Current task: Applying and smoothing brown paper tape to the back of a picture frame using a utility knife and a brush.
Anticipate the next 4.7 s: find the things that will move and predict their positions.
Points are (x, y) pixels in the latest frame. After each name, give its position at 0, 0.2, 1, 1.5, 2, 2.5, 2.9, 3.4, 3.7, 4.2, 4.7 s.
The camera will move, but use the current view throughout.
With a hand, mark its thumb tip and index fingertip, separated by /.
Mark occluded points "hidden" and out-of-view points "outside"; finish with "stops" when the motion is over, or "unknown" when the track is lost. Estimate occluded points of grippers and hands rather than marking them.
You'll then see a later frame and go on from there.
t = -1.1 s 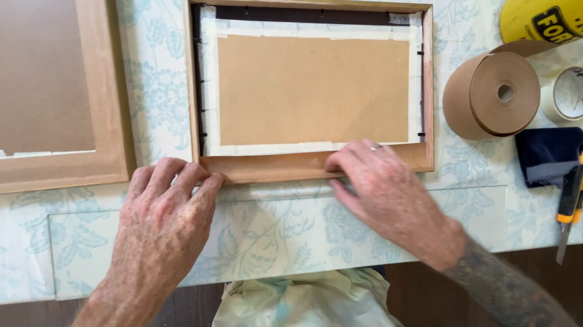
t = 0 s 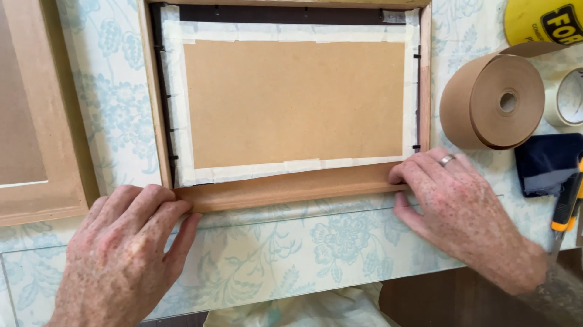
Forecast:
strip of brown paper tape: (296, 187) (292, 186) (278, 183) (295, 179) (295, 187) (300, 184) (295, 182) (295, 182) (292, 185) (303, 185) (301, 186)
left hand: (193, 203)/(183, 208) (191, 203)/(179, 213) (164, 200)/(160, 219) (184, 209)/(172, 214) (190, 202)/(166, 220) (223, 219)/(222, 187) (244, 200)/(250, 196) (252, 199)/(252, 203) (261, 197)/(252, 202) (239, 200)/(230, 206) (212, 203)/(205, 203)
right hand: (400, 193)/(397, 180) (361, 193)/(355, 183) (218, 219)/(201, 198) (217, 204)/(206, 192) (396, 198)/(394, 179) (371, 207)/(367, 183) (316, 197)/(324, 186) (317, 202)/(312, 188) (322, 199)/(311, 185) (392, 193)/(396, 182) (400, 193)/(400, 179)

